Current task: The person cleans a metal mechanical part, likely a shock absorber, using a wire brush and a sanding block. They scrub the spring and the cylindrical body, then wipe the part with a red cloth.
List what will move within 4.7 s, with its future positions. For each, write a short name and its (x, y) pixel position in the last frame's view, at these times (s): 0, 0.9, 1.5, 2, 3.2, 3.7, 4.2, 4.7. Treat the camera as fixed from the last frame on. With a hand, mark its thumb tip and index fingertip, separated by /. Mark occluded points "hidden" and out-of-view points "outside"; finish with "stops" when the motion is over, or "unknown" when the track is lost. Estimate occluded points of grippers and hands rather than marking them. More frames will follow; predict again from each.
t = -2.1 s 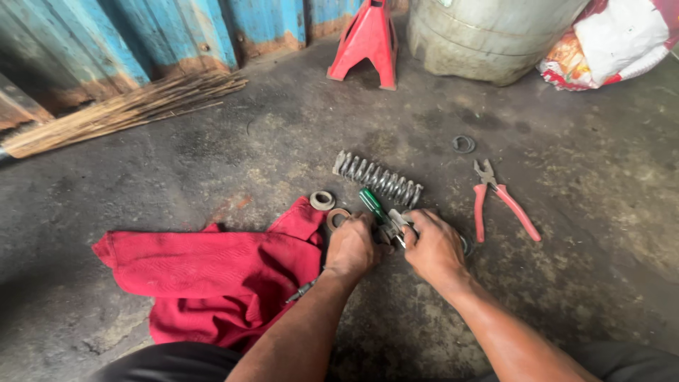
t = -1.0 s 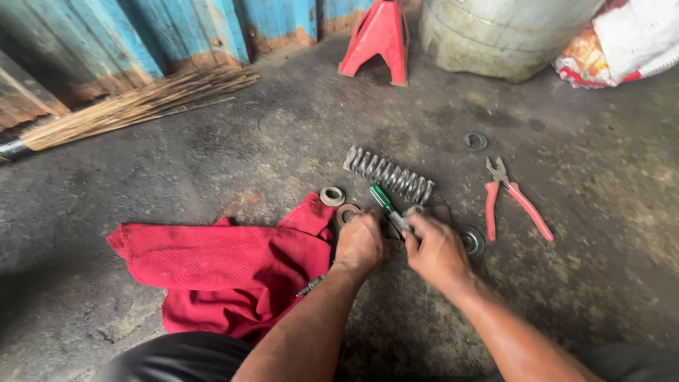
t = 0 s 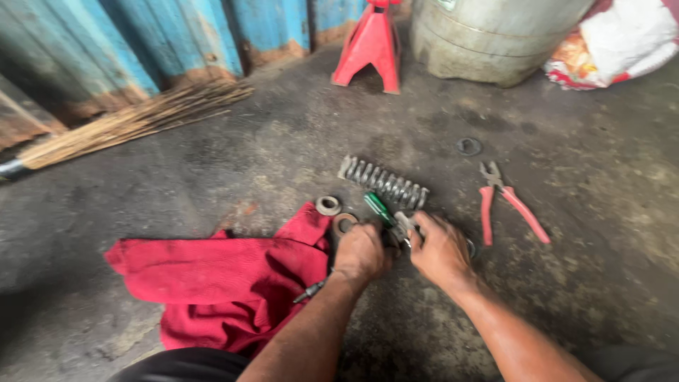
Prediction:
flat gray abrasive strip: (405, 222) (427, 208) (401, 229) (403, 219) (404, 216) (400, 218) (408, 216) (401, 221)
right hand: (409, 231)/(414, 222) (420, 218)/(429, 214) (401, 235)/(406, 229) (405, 230)/(407, 223) (406, 228)/(416, 224) (404, 228)/(410, 222) (413, 234)/(414, 232) (407, 228)/(415, 229)

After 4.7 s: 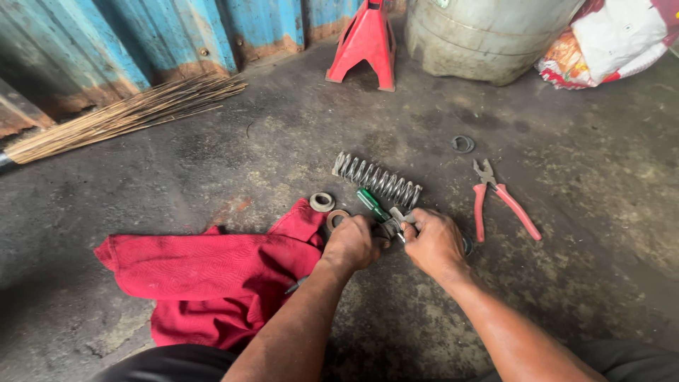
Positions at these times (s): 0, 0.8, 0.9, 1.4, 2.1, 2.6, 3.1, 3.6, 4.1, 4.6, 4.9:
shock absorber body with forked end: (380, 232) (383, 233) (387, 232) (389, 225) (395, 243) (390, 250) (382, 240) (389, 263) (382, 242) (385, 257) (384, 244)
flat gray abrasive strip: (399, 216) (413, 205) (421, 193) (464, 168) (433, 187) (417, 193) (425, 188) (418, 198) (421, 187) (412, 190) (419, 193)
left hand: (387, 242)/(369, 233) (390, 244)/(370, 225) (393, 250)/(372, 223) (399, 191)/(407, 200) (388, 187)/(413, 215) (416, 200)/(411, 214) (378, 190)/(406, 214) (405, 202)/(415, 232) (377, 188)/(402, 216) (425, 211)/(401, 212) (412, 215)/(393, 210)
right hand: (405, 224)/(413, 224) (414, 208)/(420, 206) (424, 206)/(429, 202) (469, 178)/(465, 176) (434, 191)/(435, 188) (429, 205)/(424, 189) (429, 201)/(430, 188) (426, 210)/(415, 194) (428, 201)/(421, 185) (432, 205)/(418, 185) (431, 210)/(422, 190)

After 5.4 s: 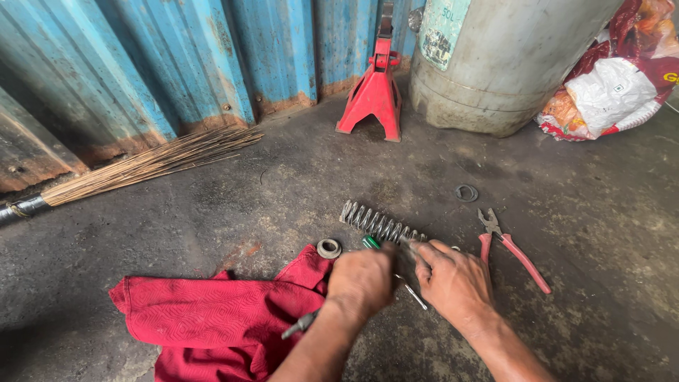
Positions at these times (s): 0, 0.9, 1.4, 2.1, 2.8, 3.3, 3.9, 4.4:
shock absorber body with forked end: (373, 274) (378, 259) (389, 269) (381, 254) (368, 249) (384, 258) (373, 252) (386, 256)
flat gray abrasive strip: (414, 249) (399, 251) (406, 253) (398, 246) (403, 241) (407, 238) (418, 237) (411, 234)
left hand: (395, 276)/(384, 259) (389, 267)/(363, 259) (393, 280)/(381, 272) (389, 266)/(370, 260) (387, 248)/(386, 248) (398, 268)/(385, 263) (400, 241)/(381, 243) (407, 259)/(391, 257)
right hand: (425, 261)/(417, 242) (414, 269)/(407, 250) (419, 267)/(418, 251) (410, 270)/(411, 259) (425, 277)/(427, 259) (422, 256)/(411, 236) (431, 244)/(430, 213) (426, 255)/(417, 236)

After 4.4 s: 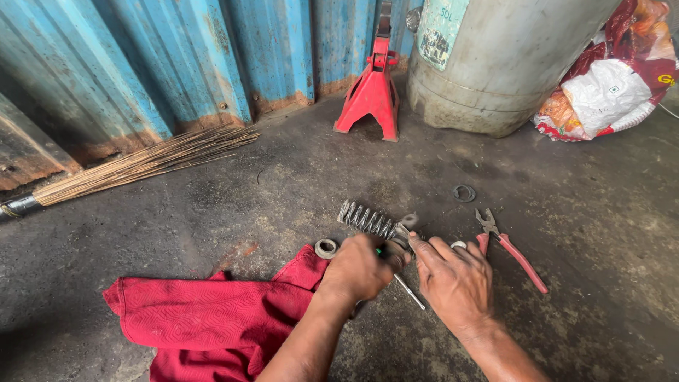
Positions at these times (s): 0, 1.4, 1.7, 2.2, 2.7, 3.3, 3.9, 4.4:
shock absorber body with forked end: (384, 258) (390, 289) (383, 284) (385, 295) (387, 306) (380, 312) (374, 310) (386, 323)
flat gray abrasive strip: (408, 236) (420, 235) (435, 216) (426, 232) (417, 244) (416, 258) (428, 246) (452, 230)
left hand: (405, 261)/(389, 258) (394, 233)/(407, 247) (380, 230)/(403, 256) (386, 243)/(408, 273) (386, 241)/(402, 281) (394, 246)/(404, 291) (386, 248)/(394, 292) (403, 259)/(408, 307)
right hand: (424, 256)/(415, 237) (431, 245)/(433, 240) (441, 235)/(444, 229) (433, 236)/(431, 219) (421, 249)/(421, 246) (411, 255)/(418, 254) (427, 253)/(425, 244) (448, 229)/(451, 225)

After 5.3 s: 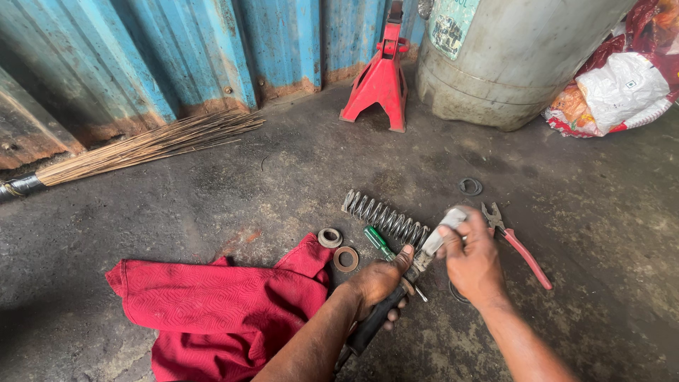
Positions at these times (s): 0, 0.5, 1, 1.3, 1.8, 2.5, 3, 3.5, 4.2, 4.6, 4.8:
shock absorber body with forked end: (384, 308) (382, 309) (382, 307) (384, 308) (382, 309) (385, 310) (389, 308) (385, 305) (387, 306) (383, 285) (385, 277)
flat gray abrasive strip: (443, 232) (429, 243) (460, 227) (437, 235) (430, 241) (434, 235) (457, 225) (457, 220) (435, 229) (469, 215) (456, 207)
left hand: (409, 249)/(405, 295) (408, 245)/(406, 293) (404, 240)/(405, 289) (404, 240)/(406, 288) (400, 239)/(406, 286) (406, 243)/(409, 290) (407, 240)/(406, 283) (406, 236)/(408, 279) (414, 239)/(408, 261) (383, 223)/(409, 258) (385, 211)/(412, 238)
right hand: (441, 233)/(449, 215) (425, 240)/(427, 221) (461, 224)/(472, 214) (436, 230)/(445, 215) (430, 234)/(438, 220) (433, 228)/(444, 212) (446, 230)/(459, 209) (452, 225)/(469, 214) (435, 234)/(443, 234) (472, 211)/(480, 198) (464, 208)/(468, 195)

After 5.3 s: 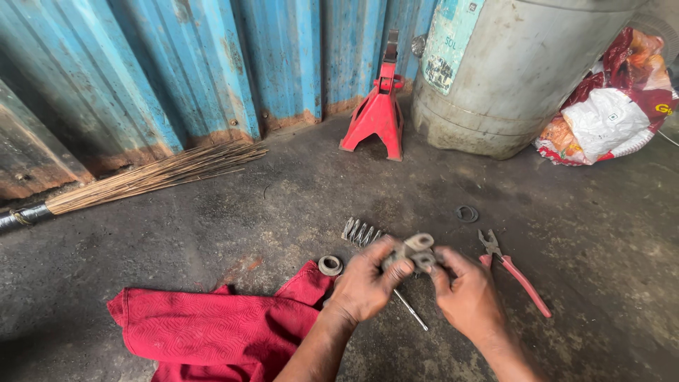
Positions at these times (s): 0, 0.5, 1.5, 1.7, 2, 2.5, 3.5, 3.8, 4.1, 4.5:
shock absorber body with forked end: (401, 261) (399, 267) (393, 267) (388, 266) (390, 266) (393, 266) (393, 267) (394, 267) (395, 270) (390, 266)
flat gray abrasive strip: (438, 260) (449, 247) (419, 273) (411, 258) (412, 255) (412, 280) (420, 265) (416, 272) (417, 274) (411, 273)
left hand: (418, 264)/(406, 251) (432, 295)/(409, 258) (417, 303)/(409, 258) (416, 304)/(408, 261) (414, 304)/(406, 264) (415, 302)/(407, 265) (411, 307)/(413, 267) (411, 308)/(414, 269) (407, 312)/(412, 274) (404, 308)/(409, 272)
right hand: (434, 268)/(431, 252) (448, 253)/(445, 243) (417, 279)/(416, 282) (426, 270)/(424, 263) (427, 266)/(431, 262) (424, 284)/(412, 274) (439, 286)/(429, 275) (431, 280)/(433, 282) (431, 280)/(430, 284) (430, 284)/(428, 287)

